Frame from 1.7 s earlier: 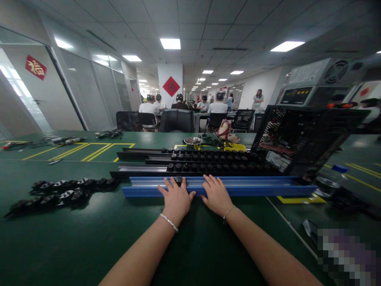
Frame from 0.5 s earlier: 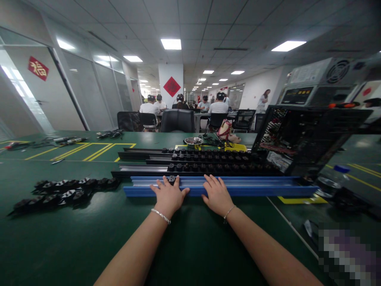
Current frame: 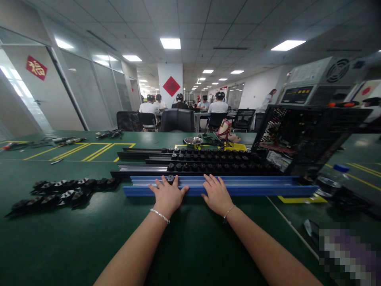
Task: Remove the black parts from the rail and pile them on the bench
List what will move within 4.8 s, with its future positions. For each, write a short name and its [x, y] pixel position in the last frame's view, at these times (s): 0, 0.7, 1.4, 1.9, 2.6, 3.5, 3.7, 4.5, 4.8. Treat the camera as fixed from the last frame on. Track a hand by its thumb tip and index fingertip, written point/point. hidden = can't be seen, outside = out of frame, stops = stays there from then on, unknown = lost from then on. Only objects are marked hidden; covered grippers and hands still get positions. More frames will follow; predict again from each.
black plastic part: [170, 179] [169, 177] [167, 176] [166, 177] [163, 176] [163, 177] [162, 177] [156, 176] [153, 176]
left hand: [187, 185]/[175, 176] [185, 185]/[174, 175] [180, 183]/[173, 175] [177, 181]/[172, 174] [173, 181]/[169, 174] [173, 181]/[169, 175] [170, 180]/[168, 175] [163, 179]/[163, 175] [160, 178]/[159, 175]

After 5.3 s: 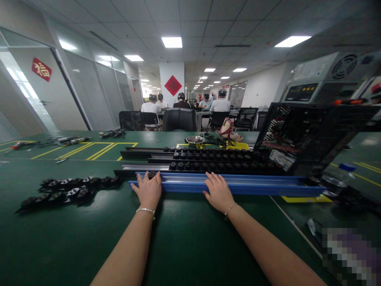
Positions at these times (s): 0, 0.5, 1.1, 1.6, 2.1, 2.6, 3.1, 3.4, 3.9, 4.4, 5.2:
black plastic part: [152, 175] [147, 175] [145, 174] [142, 175] [137, 175] [131, 175] hidden hidden hidden [97, 192] [97, 192]
left hand: [159, 176]/[158, 174] [155, 176]/[154, 174] [152, 175]/[151, 173] [149, 175]/[148, 173] [143, 173]/[142, 175] [136, 172]/[137, 174] unknown
right hand: [205, 191]/[204, 184] [205, 191]/[204, 184] [205, 191]/[204, 184] [205, 191]/[204, 184] [205, 191]/[204, 184] [205, 191]/[204, 184] [205, 191]/[204, 184] [205, 190]/[204, 184] [205, 190]/[204, 183] [243, 171]/[244, 166] [290, 178]/[305, 175]

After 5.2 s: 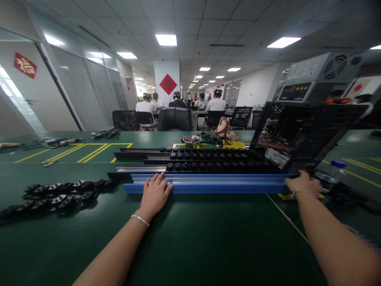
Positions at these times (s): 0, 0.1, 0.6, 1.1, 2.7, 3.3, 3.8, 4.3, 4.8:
black plastic part: [301, 176] [300, 176] [296, 176] [295, 176] [284, 178] [279, 179] [275, 178] [271, 178] [267, 179]
right hand: [286, 176]/[300, 172] [286, 176]/[301, 173] [286, 175]/[296, 175] [288, 176]/[296, 175] [277, 176]/[285, 179] [271, 176]/[279, 178] [267, 177]/[274, 179] [263, 177]/[271, 180] [259, 177]/[267, 181]

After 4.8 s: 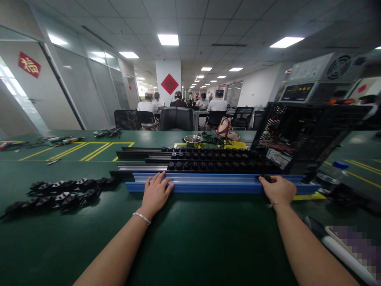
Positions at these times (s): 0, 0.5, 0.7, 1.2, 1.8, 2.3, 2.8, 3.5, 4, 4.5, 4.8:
black plastic part: [268, 179] [265, 178] [263, 178] [257, 178] [254, 178] [251, 177] [248, 177] [243, 177] [242, 178] stops
right hand: [261, 177]/[268, 181] [258, 177]/[266, 181] [257, 177]/[265, 181] [251, 176]/[259, 181] [246, 177]/[255, 182] [244, 177]/[253, 182] [241, 177]/[250, 182] [237, 177]/[246, 181] [235, 177]/[243, 181] [233, 176]/[240, 180] [232, 176]/[239, 179]

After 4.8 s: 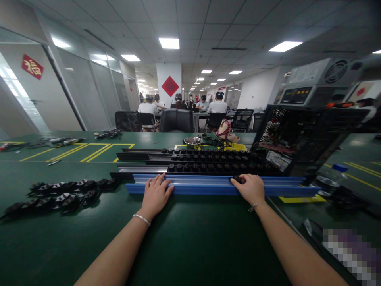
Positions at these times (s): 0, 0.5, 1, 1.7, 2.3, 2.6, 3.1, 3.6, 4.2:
black plastic part: [239, 180] [237, 179] [236, 179] [233, 179] [232, 179] [230, 179] [227, 179] [226, 179] [222, 180]
right hand: [232, 178]/[239, 182] [230, 179]/[237, 181] [230, 179]/[237, 181] [226, 178]/[233, 182] [225, 178]/[232, 182] [223, 179]/[230, 182] [221, 179]/[228, 182] [220, 179]/[226, 182] [218, 179]/[223, 181]

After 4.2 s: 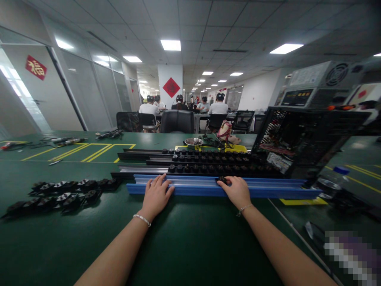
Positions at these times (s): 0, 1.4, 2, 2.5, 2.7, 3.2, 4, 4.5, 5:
black plastic part: [222, 181] [215, 180] [212, 180] [209, 180] [208, 180] [203, 180] [201, 180] stops
left hand: [173, 187]/[172, 184] [173, 187]/[172, 184] [173, 187]/[172, 184] [173, 187]/[172, 183] [173, 187]/[172, 184] [173, 187]/[172, 184] [173, 187]/[172, 183] [185, 194]/[186, 182] [211, 195]/[208, 180]
right hand: [219, 181]/[224, 182] [215, 182]/[217, 181] [214, 183]/[215, 180] [213, 184]/[213, 180] [213, 184]/[212, 180] [209, 186]/[207, 183] [206, 188]/[204, 184] [206, 189]/[203, 183] [208, 191]/[204, 186]

